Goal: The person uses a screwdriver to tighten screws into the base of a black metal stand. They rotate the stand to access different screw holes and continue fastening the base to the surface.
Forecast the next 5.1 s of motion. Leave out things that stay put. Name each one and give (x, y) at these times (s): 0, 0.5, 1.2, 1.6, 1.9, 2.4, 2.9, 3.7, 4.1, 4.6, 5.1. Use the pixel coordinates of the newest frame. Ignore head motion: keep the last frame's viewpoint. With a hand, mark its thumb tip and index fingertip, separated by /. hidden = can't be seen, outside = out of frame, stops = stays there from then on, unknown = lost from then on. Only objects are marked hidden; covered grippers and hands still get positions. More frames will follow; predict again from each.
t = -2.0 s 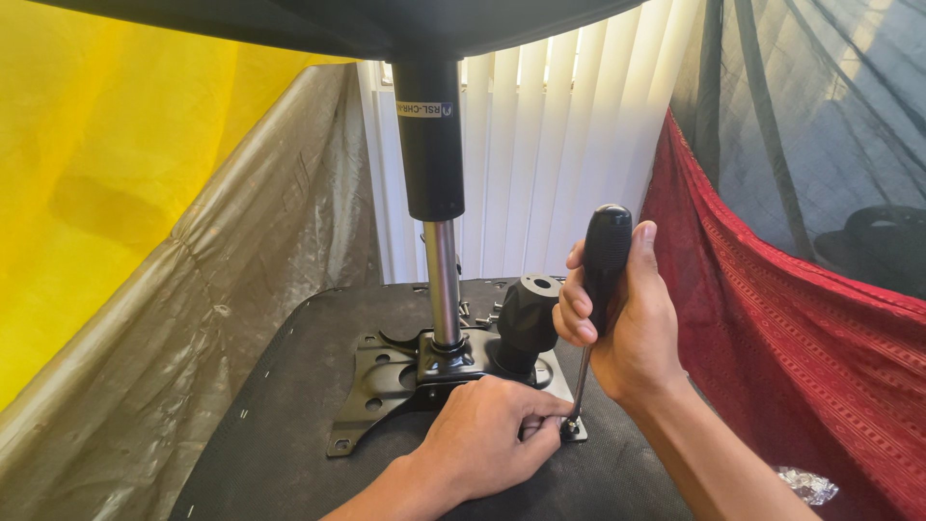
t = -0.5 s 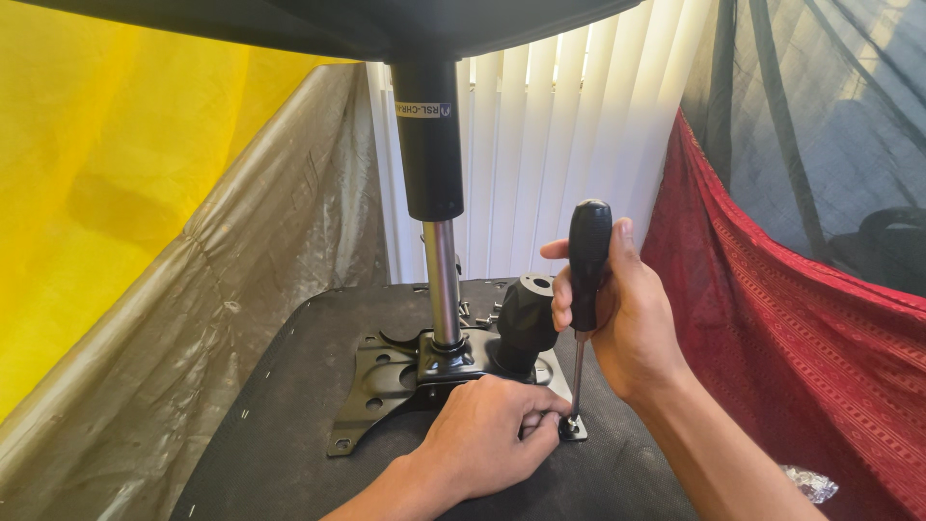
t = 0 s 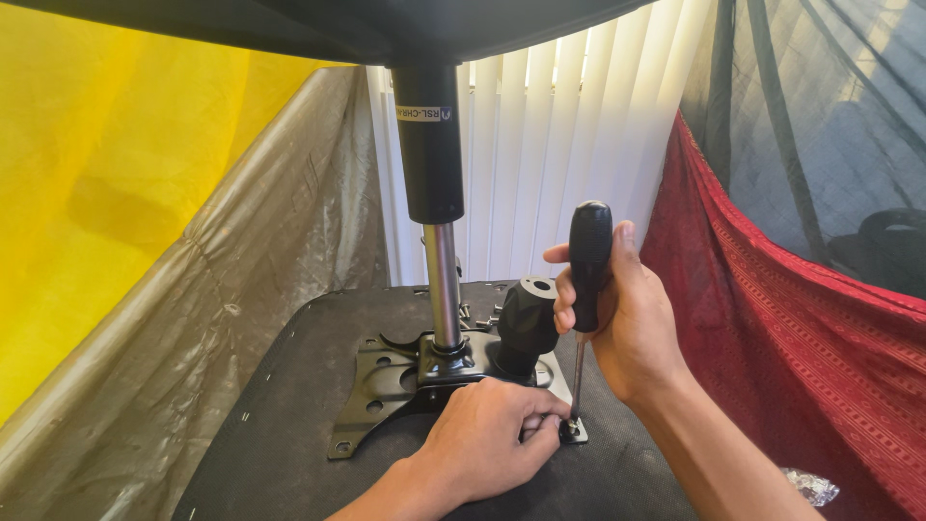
black-handled screwdriver: (586, 298) (588, 298) (600, 297) (595, 298) (594, 298) (593, 298) (610, 299) (586, 299) stops
right hand: (636, 224)/(555, 256) (638, 224)/(557, 260) (648, 225)/(577, 244) (626, 234)/(573, 252) (627, 234)/(574, 253) (640, 229)/(570, 253) (672, 231)/(600, 251) (634, 233)/(574, 264) (649, 227)/(577, 252) (644, 225)/(576, 256) (634, 225)/(575, 252)

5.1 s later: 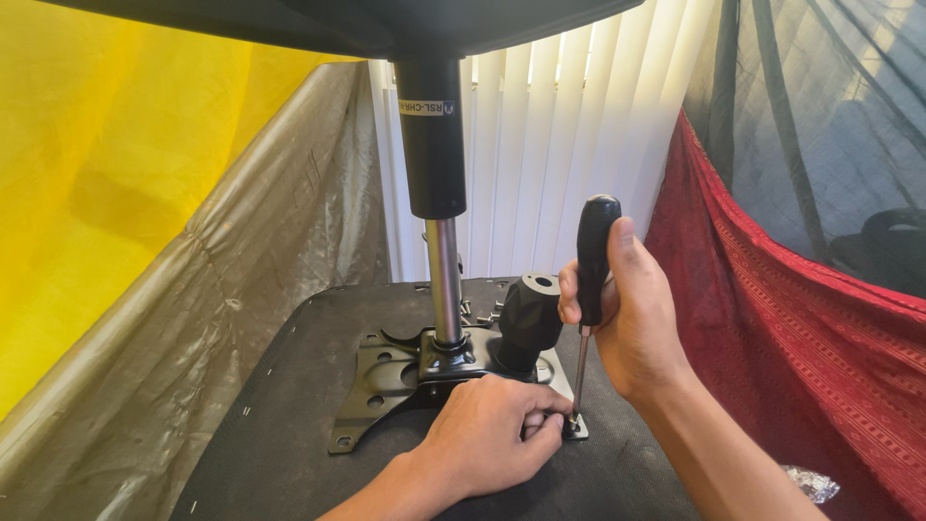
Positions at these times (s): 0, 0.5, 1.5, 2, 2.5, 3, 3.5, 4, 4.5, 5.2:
right hand: (637, 222)/(577, 249) (639, 222)/(576, 256) (643, 222)/(569, 254) (647, 221)/(566, 250) (644, 222)/(559, 247) (639, 225)/(561, 252) (638, 226)/(563, 246) (624, 229)/(570, 256) (618, 228)/(570, 251) (636, 223)/(562, 253)

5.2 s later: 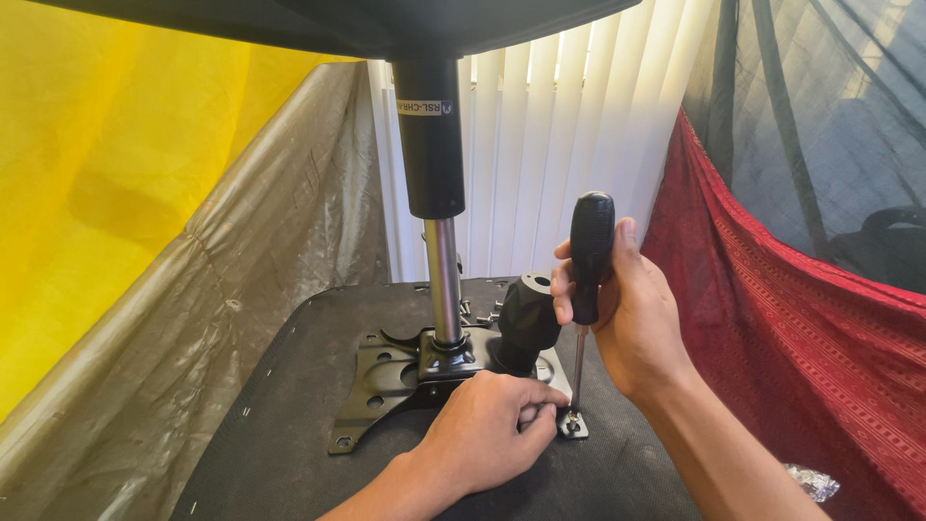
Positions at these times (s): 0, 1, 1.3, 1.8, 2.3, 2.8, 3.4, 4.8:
left hand: (550, 416)/(564, 401) (551, 417)/(565, 404) (550, 417)/(564, 404) (551, 418)/(565, 402) (550, 422)/(566, 406) (553, 424)/(567, 407) (550, 424)/(567, 409) (561, 431)/(569, 406)
right hand: (636, 222)/(562, 253) (622, 229)/(561, 248) (632, 224)/(563, 254) (644, 222)/(569, 253) (642, 223)/(564, 246) (621, 227)/(568, 257) (623, 226)/(573, 264) (644, 223)/(573, 236)

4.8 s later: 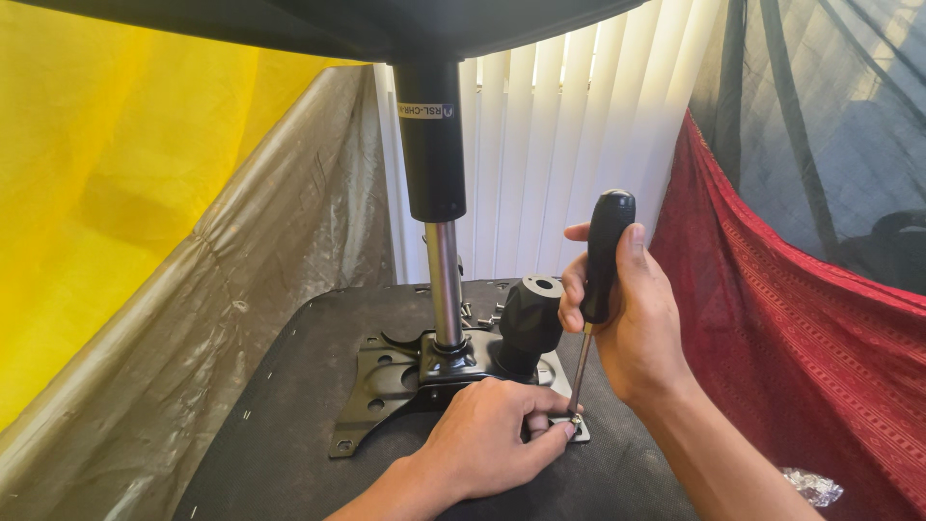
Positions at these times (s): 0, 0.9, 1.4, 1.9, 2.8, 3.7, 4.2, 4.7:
black-handled screwdriver: (598, 289) (599, 292) (599, 292) (598, 292) (590, 297) (584, 315) (609, 287) (604, 289)
right hand: (645, 225)/(574, 238) (650, 227)/(571, 241) (643, 229)/(574, 243) (639, 229)/(584, 254) (636, 233)/(577, 251) (616, 234)/(546, 273) (666, 224)/(605, 237) (645, 228)/(611, 250)

